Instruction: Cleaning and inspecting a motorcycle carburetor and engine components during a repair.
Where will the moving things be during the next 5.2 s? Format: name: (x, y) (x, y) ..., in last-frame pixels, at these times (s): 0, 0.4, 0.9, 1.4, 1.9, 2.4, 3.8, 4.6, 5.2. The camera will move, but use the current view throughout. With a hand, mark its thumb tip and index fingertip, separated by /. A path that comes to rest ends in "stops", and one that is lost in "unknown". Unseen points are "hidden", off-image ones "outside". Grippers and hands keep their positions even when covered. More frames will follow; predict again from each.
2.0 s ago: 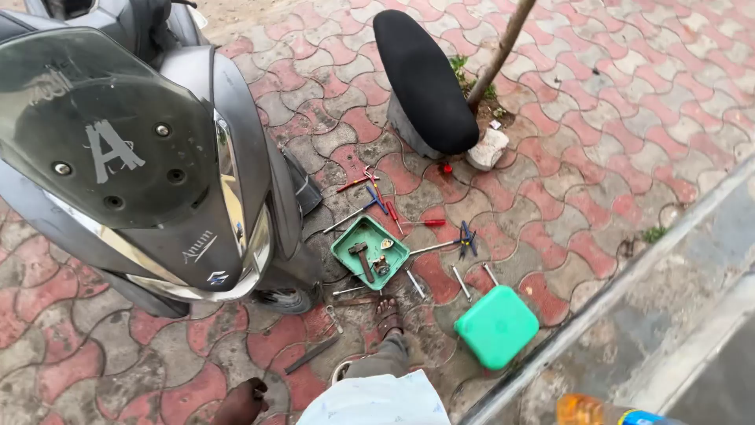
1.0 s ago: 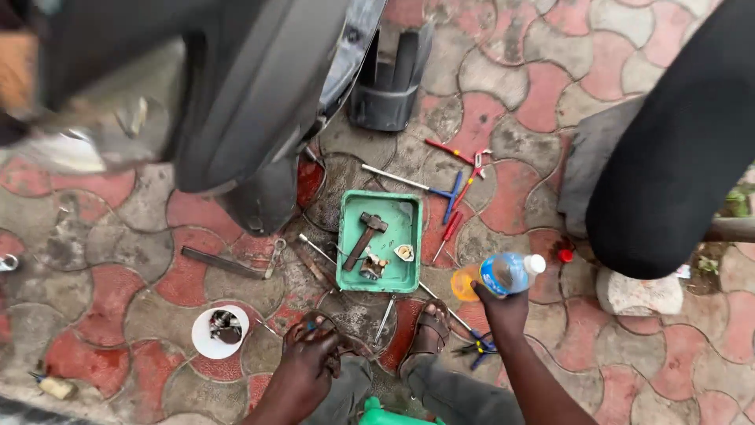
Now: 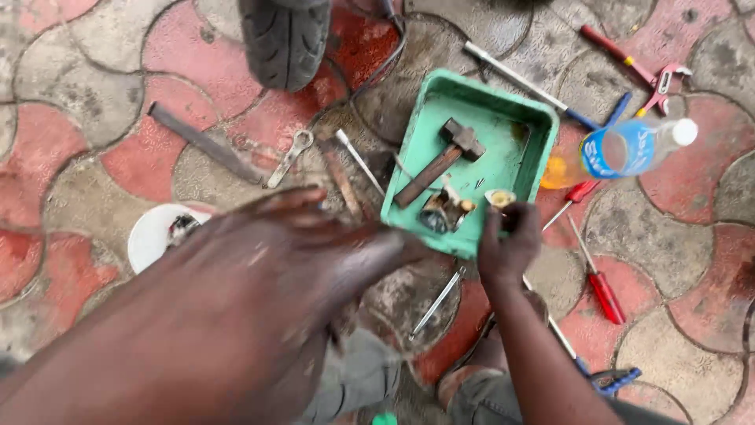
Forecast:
paintbrush with blue handle: hidden hidden hidden hidden (580, 220) (511, 248) (488, 243) stops
small metal carburetor cover with yellow inside: (500, 198) (500, 198) (500, 198) (500, 198) (500, 198) (500, 198) (486, 207) (558, 234) (559, 243)
left hand: (318, 310)/(397, 229) (291, 307)/(368, 232) (298, 274)/(357, 229) (364, 309)/(425, 257) (505, 241)/(493, 206) (424, 235)/(420, 218) (388, 226)/(434, 196) (394, 244)/(415, 217) (394, 228)/(427, 197)
right hand: (492, 208)/(505, 212) (446, 415)/(433, 407) (413, 412)/(411, 399) (436, 307)/(441, 269) (692, 300)/(658, 247) (512, 272)/(518, 254) (498, 220)/(490, 184) (542, 234)/(571, 216) (533, 227)/(547, 218)

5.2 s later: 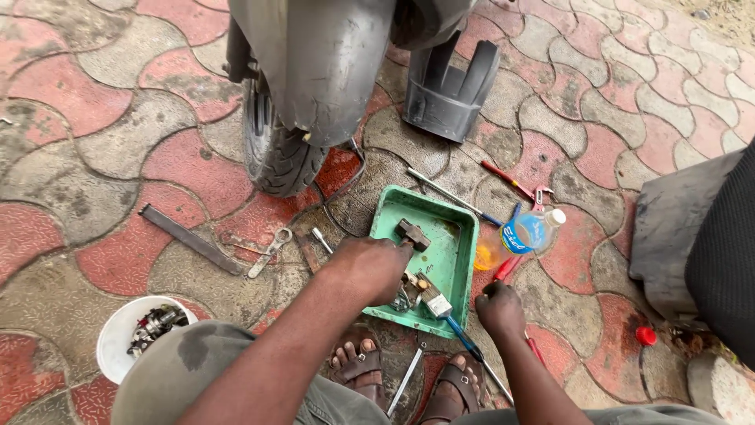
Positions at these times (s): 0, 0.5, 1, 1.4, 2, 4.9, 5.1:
paintbrush with blue handle: (448, 318) (448, 318) (448, 318) (448, 318) (448, 318) hidden (443, 294)
metal carburetor: (408, 293) (408, 293) (408, 293) (408, 293) (408, 293) hidden (395, 313)
hammer with wooden handle: (408, 241) (408, 241) (404, 242) (396, 231) stops
left hand: (379, 275)/(400, 253) (368, 276)/(394, 257) (399, 254)/(379, 236) (371, 257)/(369, 238) (369, 262)/(382, 246) (382, 295)/(386, 263) (396, 311)/(390, 282)
right hand: (480, 296)/(489, 288) (455, 284)/(459, 274) (415, 249)/(402, 238) (402, 244)/(391, 237) (454, 251)/(465, 241) (421, 274)/(430, 262) (449, 288)/(454, 277)

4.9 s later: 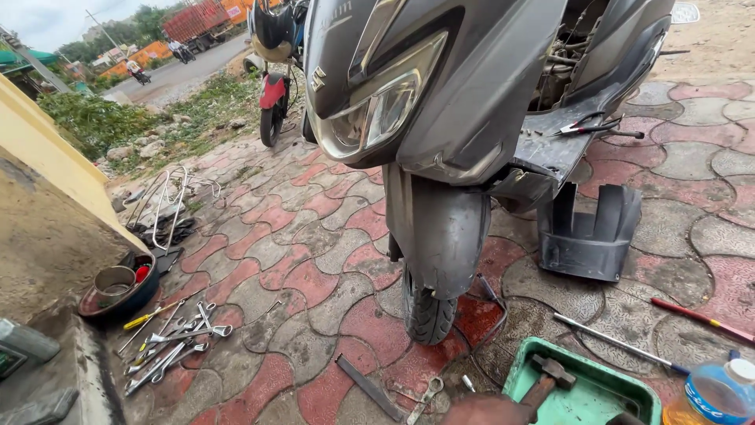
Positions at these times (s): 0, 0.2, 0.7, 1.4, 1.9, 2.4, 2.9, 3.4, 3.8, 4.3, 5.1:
paintbrush with blue handle: hidden outside (640, 415) (633, 397) (694, 381) (724, 395) (689, 383) (630, 389) (653, 379) (648, 360) (637, 400)
metal carburetor: hidden outside outside outside outside (569, 415) (561, 397) (559, 399) (568, 399) (572, 374) (547, 403)
left hand: outside/(525, 397) outside/(527, 415) outside/(526, 409) outside/(521, 417) outside outside/(549, 380) (558, 418)/(544, 347) (565, 414)/(547, 334) (565, 419)/(556, 331) outside/(553, 324) outside/(525, 374)
right hand: outside/(609, 414) outside outside/(635, 420) (621, 399)/(624, 387) (749, 394)/(747, 386) outside (658, 380)/(665, 357) (621, 388)/(622, 370) (618, 375)/(623, 354) (620, 367)/(631, 369) (598, 382)/(601, 368)

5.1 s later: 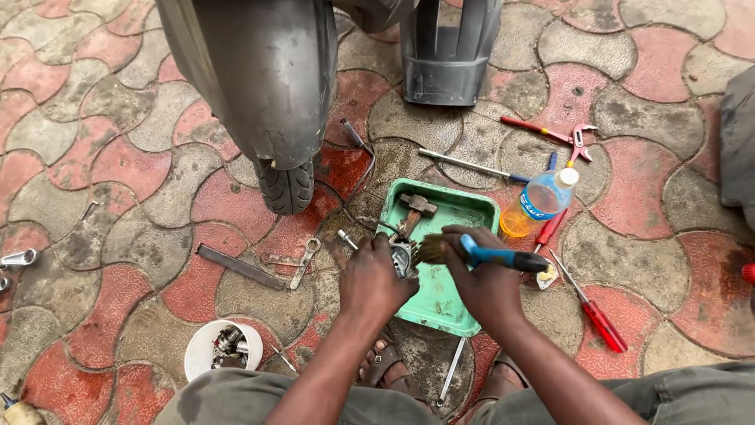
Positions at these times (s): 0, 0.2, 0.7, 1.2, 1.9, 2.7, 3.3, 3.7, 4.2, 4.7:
paintbrush with blue handle: (474, 251) (470, 237) (438, 268) (471, 255) (434, 267) (466, 269) (463, 287) (516, 234) (450, 276) (441, 295)
metal carburetor: (402, 256) (405, 257) (401, 261) (414, 267) (407, 266) (413, 282) (408, 293) (401, 261) (405, 254) (368, 249)
left hand: (412, 289)/(378, 244) (415, 289)/(380, 251) (414, 283)/(384, 236) (405, 298)/(394, 235) (389, 304)/(397, 242) (395, 318)/(398, 246) (388, 325)/(401, 253) (409, 306)/(384, 230) (392, 232)/(379, 227) (335, 216)/(376, 223)
right hand: (443, 246)/(446, 232) (445, 245)/(447, 232) (425, 263)/(428, 251) (441, 248)/(439, 229) (426, 265)/(416, 254) (447, 259)/(438, 245) (439, 271)/(429, 257) (473, 222)/(479, 207) (417, 269)/(419, 250) (445, 300)/(431, 285)

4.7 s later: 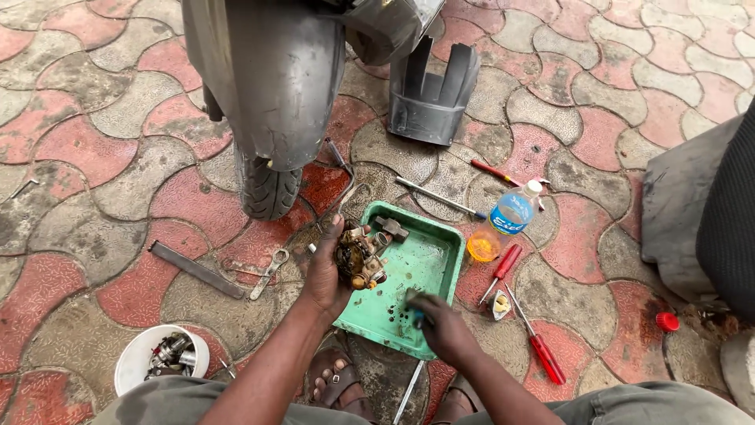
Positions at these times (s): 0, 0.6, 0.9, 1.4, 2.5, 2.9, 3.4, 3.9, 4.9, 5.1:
clear plastic bottle with blue label: (506, 218) (504, 225) (520, 183) (485, 389) (511, 351) (517, 358) (524, 351) (536, 370) (527, 374) (522, 370)
paintbrush with blue handle: (418, 314) (413, 351) stops
metal carburetor: (360, 256) (356, 260) (356, 248) (359, 254) (368, 256) (371, 262) (367, 269) (369, 271) (369, 267) (369, 264)
left hand: (334, 219)/(369, 233) (341, 230)/(348, 229) (337, 228)/(356, 223) (351, 226)/(369, 231) (368, 237)/(379, 240) (376, 237)/(382, 243) (379, 247)/(378, 248) (371, 247)/(373, 254) (360, 243)/(376, 258) (360, 242)/(377, 256)
right hand: (419, 320)/(407, 304) (494, 228)/(547, 227) (515, 182)/(548, 165) (412, 355)/(432, 318) (425, 361)/(446, 313) (429, 365)/(443, 318) (431, 364)/(445, 314) (430, 368)/(446, 315) stops

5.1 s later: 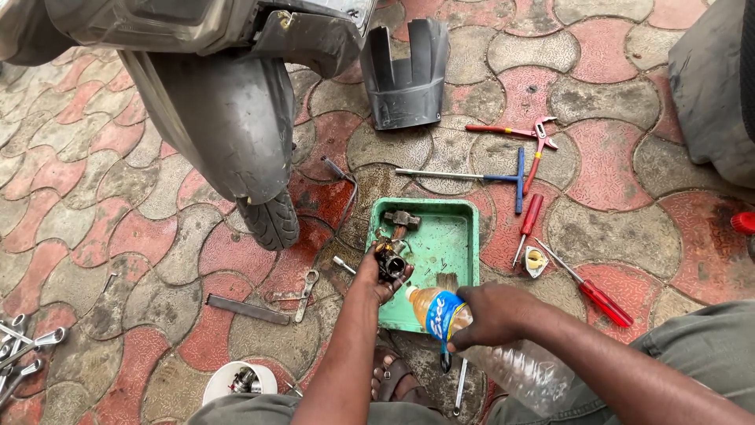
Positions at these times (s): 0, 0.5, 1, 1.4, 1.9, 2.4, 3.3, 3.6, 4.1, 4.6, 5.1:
clear plastic bottle with blue label: (481, 338) (477, 336) (476, 335) (476, 344) (475, 348) (474, 328) (488, 342) (486, 335) (491, 321) (484, 325) (486, 326)
left hand: (376, 243)/(397, 251) (390, 243)/(398, 247) (390, 238)/(398, 242) (391, 237)/(399, 241) (382, 236)/(397, 239) (382, 237)/(395, 239) (375, 236)/(395, 239) (374, 237)/(390, 243) (372, 240)/(388, 245) (377, 245)/(385, 249) (386, 247)/(386, 240)
right hand: (457, 349)/(467, 296) (445, 348)/(462, 293) (443, 348)/(459, 295) (445, 355)/(459, 300) (449, 365)/(457, 307) (444, 341)/(455, 278) (459, 358)/(472, 305) (461, 348)/(474, 298) (471, 332)/(477, 278) (469, 341)/(472, 281) (469, 342)/(471, 283)

